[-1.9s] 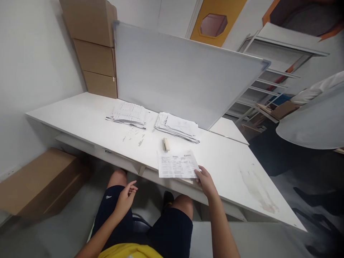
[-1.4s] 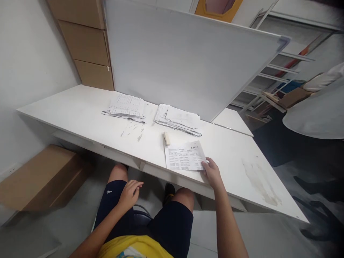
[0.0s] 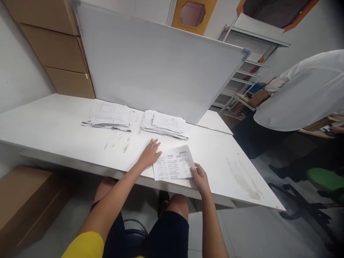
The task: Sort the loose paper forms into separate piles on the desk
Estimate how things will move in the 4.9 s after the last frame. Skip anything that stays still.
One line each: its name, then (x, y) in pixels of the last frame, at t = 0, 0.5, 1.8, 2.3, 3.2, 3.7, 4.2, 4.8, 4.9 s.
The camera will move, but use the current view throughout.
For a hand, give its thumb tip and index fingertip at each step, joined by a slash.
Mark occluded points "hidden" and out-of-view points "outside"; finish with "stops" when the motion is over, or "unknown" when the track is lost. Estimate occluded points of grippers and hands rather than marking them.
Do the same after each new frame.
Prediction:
printed form with dense text rows: (174, 164) (176, 163) (167, 127) stops
right hand: (191, 167)/(190, 165) (193, 167)/(192, 165) (159, 139)/(158, 137) (159, 140)/(160, 135) stops

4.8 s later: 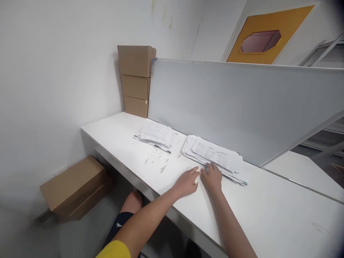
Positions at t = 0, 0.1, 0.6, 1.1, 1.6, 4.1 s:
printed form sheets with boxed tables: hidden hidden hidden (156, 132) (156, 134) (168, 145)
left hand: (196, 183)/(203, 173) (197, 184)/(203, 172) (176, 157)/(177, 148) (174, 135)/(167, 128) (173, 142)/(175, 140) (171, 157)/(172, 158)

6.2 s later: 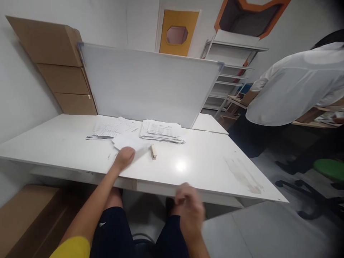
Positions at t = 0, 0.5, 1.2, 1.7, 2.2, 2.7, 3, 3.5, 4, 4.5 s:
printed form sheets with boxed tables: (131, 143) (155, 183) (164, 198) (163, 178) (160, 171) (162, 174) (163, 171) (163, 169) (163, 165) (161, 165)
left hand: (134, 155)/(136, 156) (146, 197)/(156, 194) (135, 192)/(136, 185) (143, 180)/(140, 168) (147, 158)/(149, 153) (147, 159)/(150, 160) (149, 158)/(150, 157) (151, 160)/(149, 155) (151, 158)/(149, 148) (152, 155)/(154, 148)
right hand: (175, 199)/(168, 202) (165, 192)/(158, 185) (182, 201)/(181, 195) (180, 181)/(179, 174) (176, 172)/(178, 159) (179, 173)/(178, 160) (179, 172)/(180, 159) (179, 171)/(178, 161) (179, 170)/(175, 159) (178, 169)/(172, 159)

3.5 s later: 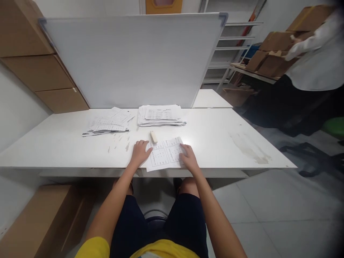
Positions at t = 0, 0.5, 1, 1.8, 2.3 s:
left hand: (151, 148)/(149, 142) (151, 145)/(147, 136) (151, 143)/(152, 135) (151, 143)/(155, 137) (151, 144)/(155, 137)

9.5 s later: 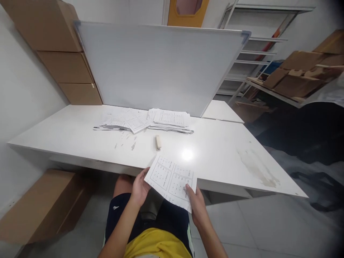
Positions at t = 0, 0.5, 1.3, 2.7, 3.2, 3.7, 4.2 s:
printed form sheets with boxed tables: (172, 181) (182, 157) (171, 159) (175, 160) (176, 156) (176, 156) (179, 114)
left hand: (142, 170)/(149, 167) (152, 159)/(153, 159) (145, 149)/(147, 149) (156, 154)/(155, 146) (157, 150)/(161, 142) (154, 151)/(161, 142) (156, 149)/(155, 140)
right hand: (186, 183)/(185, 180) (188, 165)/(194, 158) (187, 161)/(185, 157) (191, 159)/(188, 153) (193, 158)/(191, 152) (195, 160)/(193, 154) (193, 119)/(195, 113)

